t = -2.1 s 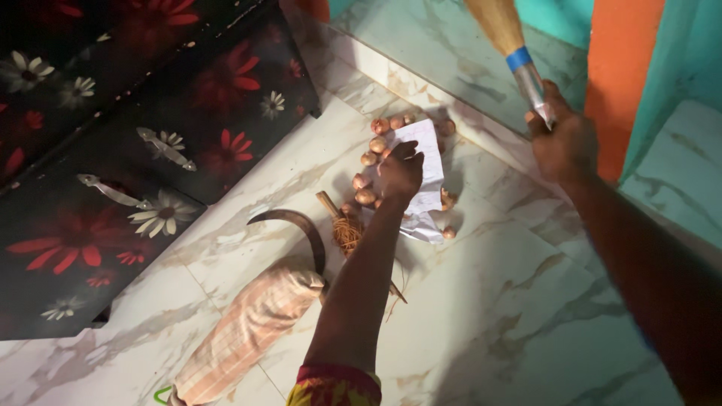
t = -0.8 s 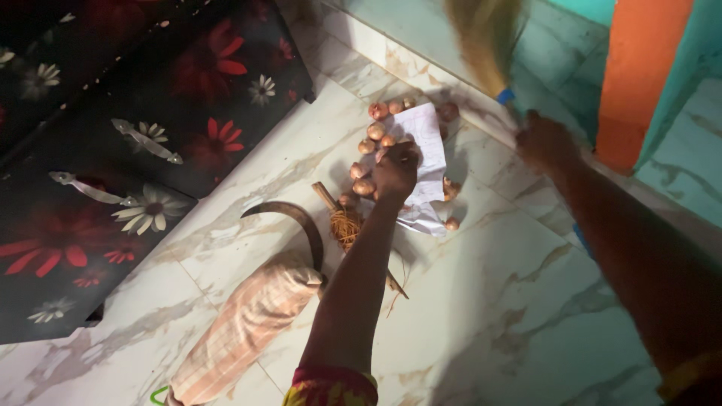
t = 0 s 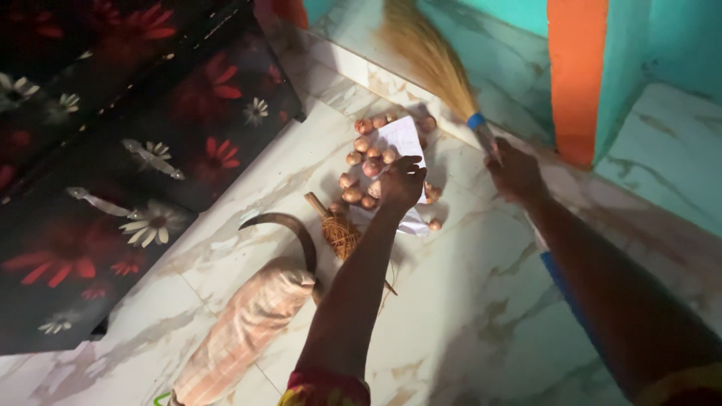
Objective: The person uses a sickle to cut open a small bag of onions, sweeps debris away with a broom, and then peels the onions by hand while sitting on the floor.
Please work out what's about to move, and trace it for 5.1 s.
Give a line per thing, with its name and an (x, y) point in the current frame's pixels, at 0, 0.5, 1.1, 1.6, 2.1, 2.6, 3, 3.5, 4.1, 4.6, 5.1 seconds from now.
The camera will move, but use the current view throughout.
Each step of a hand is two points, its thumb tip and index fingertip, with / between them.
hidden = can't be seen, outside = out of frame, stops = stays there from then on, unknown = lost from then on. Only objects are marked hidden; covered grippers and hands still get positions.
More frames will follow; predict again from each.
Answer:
grass broom with blue handle: (484, 135) (502, 101) (507, 82) (467, 92) (411, 105) (459, 93) (458, 81) (495, 79) (472, 118) (489, 112) (478, 129)
left hand: (423, 169)/(420, 160) (448, 174)/(440, 162) (414, 169)/(412, 163) (400, 170)/(397, 163) (402, 169)/(397, 168) (400, 173)/(401, 169) (403, 174)/(404, 173) (404, 170)/(402, 166) (419, 166)/(414, 159) (424, 169)/(422, 163) (425, 165)/(419, 159)
right hand: (487, 154)/(497, 141) (501, 131)/(511, 105) (501, 112)/(511, 96) (478, 106)/(488, 93) (434, 128)/(434, 111) (468, 120)/(475, 106) (474, 101)/(477, 82) (500, 109)/(501, 85) (486, 144)/(491, 130) (500, 144)/(500, 123) (488, 144)/(495, 123)

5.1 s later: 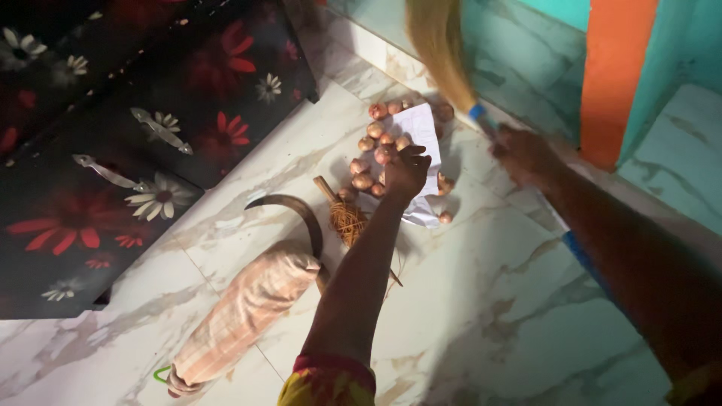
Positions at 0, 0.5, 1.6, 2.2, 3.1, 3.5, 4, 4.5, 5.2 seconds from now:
grass broom with blue handle: (486, 125) (490, 58) (493, 131) (512, 125) (469, 119) (420, 118) (432, 118) (406, 146) (401, 128)
left hand: (430, 159)/(425, 153) (415, 167)/(416, 163) (393, 186)/(389, 179) (455, 191)/(452, 182) (476, 131)/(479, 133) (419, 132)/(411, 121) (432, 125)/(424, 119) (408, 164)/(406, 132) (396, 150)/(394, 124)
right hand: (495, 141)/(503, 120) (481, 101)/(490, 68) (494, 150)/(505, 147) (521, 161)/(529, 139) (538, 184)/(539, 173) (482, 248)/(497, 214) (485, 210)/(495, 194) (521, 175)/(518, 174) (510, 174)/(503, 179)

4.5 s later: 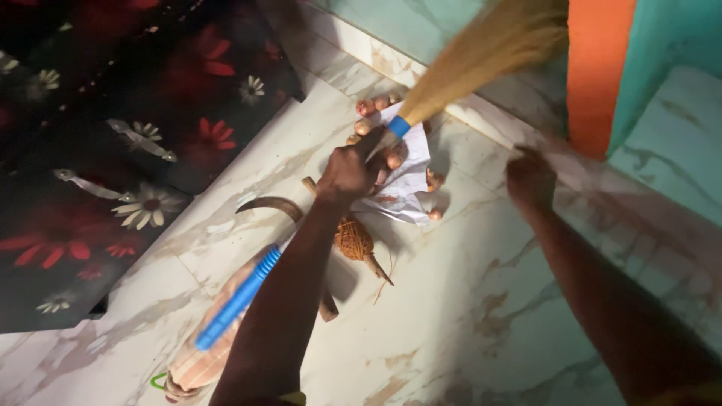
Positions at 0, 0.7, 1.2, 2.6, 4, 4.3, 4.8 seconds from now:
grass broom with blue handle: (387, 139) (381, 120) (405, 188) (405, 175) (370, 138) (413, 164) (405, 76)
left hand: (390, 158)/(387, 124) (377, 144)/(375, 116) (409, 199)/(413, 174) (406, 189)/(393, 177) (379, 149)/(369, 134) (412, 171)/(394, 172) (394, 95)/(402, 107)
right hand: (514, 161)/(511, 160) (502, 161)/(495, 165) (478, 201)/(472, 204) (464, 210)/(459, 210) (473, 216)/(469, 220) (473, 212)/(466, 213) (483, 214)/(474, 213)

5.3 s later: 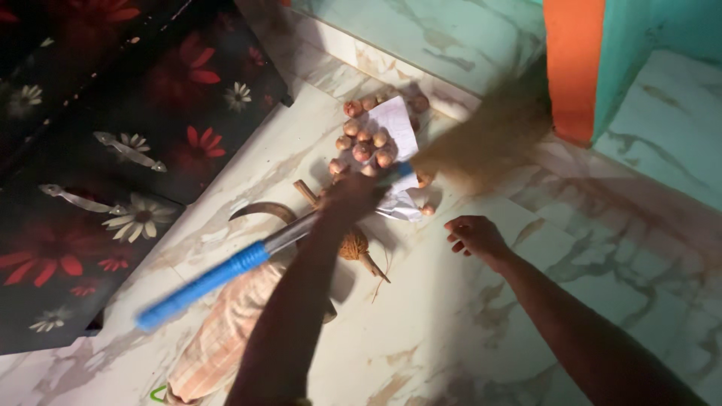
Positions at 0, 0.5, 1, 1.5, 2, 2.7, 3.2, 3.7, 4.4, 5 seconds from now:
grass broom with blue handle: (388, 178) (416, 168) (402, 113) (386, 168) (377, 151) (389, 109) (403, 204) (344, 177) (373, 169) (395, 149)
left hand: (387, 193)/(389, 175) (417, 178)/(418, 151) (403, 141)/(398, 125) (383, 181)/(378, 155) (375, 169)/(365, 157) (390, 138)/(391, 127) (402, 219)/(401, 189) (351, 188)/(343, 172) (382, 181)/(366, 188) (401, 154)/(395, 138)
right hand: (451, 227)/(447, 230) (446, 236)/(440, 238) (454, 221)/(446, 219) (483, 171)/(489, 151) (484, 170)/(489, 147) (476, 192)/(474, 184) (464, 211)/(464, 204) (458, 216)/(455, 209) (466, 211)/(462, 209) (468, 199)/(459, 198)

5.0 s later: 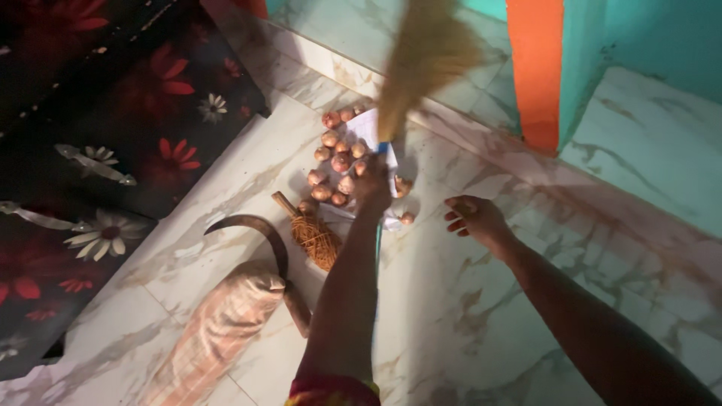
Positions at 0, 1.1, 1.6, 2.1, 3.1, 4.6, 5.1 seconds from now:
grass broom with blue handle: (382, 158) (364, 101) (415, 120) (426, 126) (417, 114) (410, 70) (412, 53)
left hand: (389, 163)/(382, 147) (330, 156)/(317, 147) (344, 164)/(341, 156) (338, 168)/(329, 162) (361, 159)/(330, 125) (292, 188)/(270, 168) (291, 191)/(271, 171)
right hand: (456, 207)/(447, 206) (413, 172)/(412, 131) (466, 186)/(468, 151) (473, 193)/(475, 161) (454, 175)/(457, 139) (438, 143)/(450, 106) (419, 144)/(426, 130)

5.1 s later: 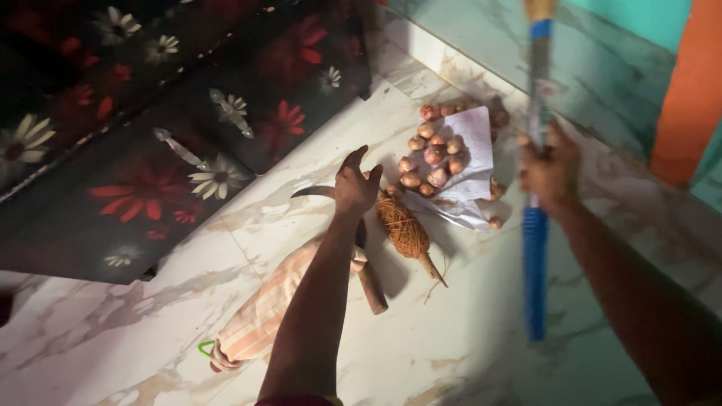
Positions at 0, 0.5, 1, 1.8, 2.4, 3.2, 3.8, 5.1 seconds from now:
grass broom with blue handle: (539, 51) (547, 79) (494, 83) (489, 103) (481, 25) (489, 86) (558, 89) (612, 44)
left hand: (381, 166)/(365, 144) (389, 167)/(374, 148) (387, 163)/(371, 145) (412, 149)/(398, 117) (379, 118)/(362, 84) (413, 127)/(400, 91) (413, 131)/(402, 96) (423, 156)/(412, 126)
right hand: (522, 143)/(531, 132) (557, 153)/(579, 116) (517, 148)/(528, 117) (518, 160)/(527, 132) (473, 71)/(480, 54) (538, 142)/(533, 106) (595, 136)/(611, 113) (597, 103)/(610, 87)

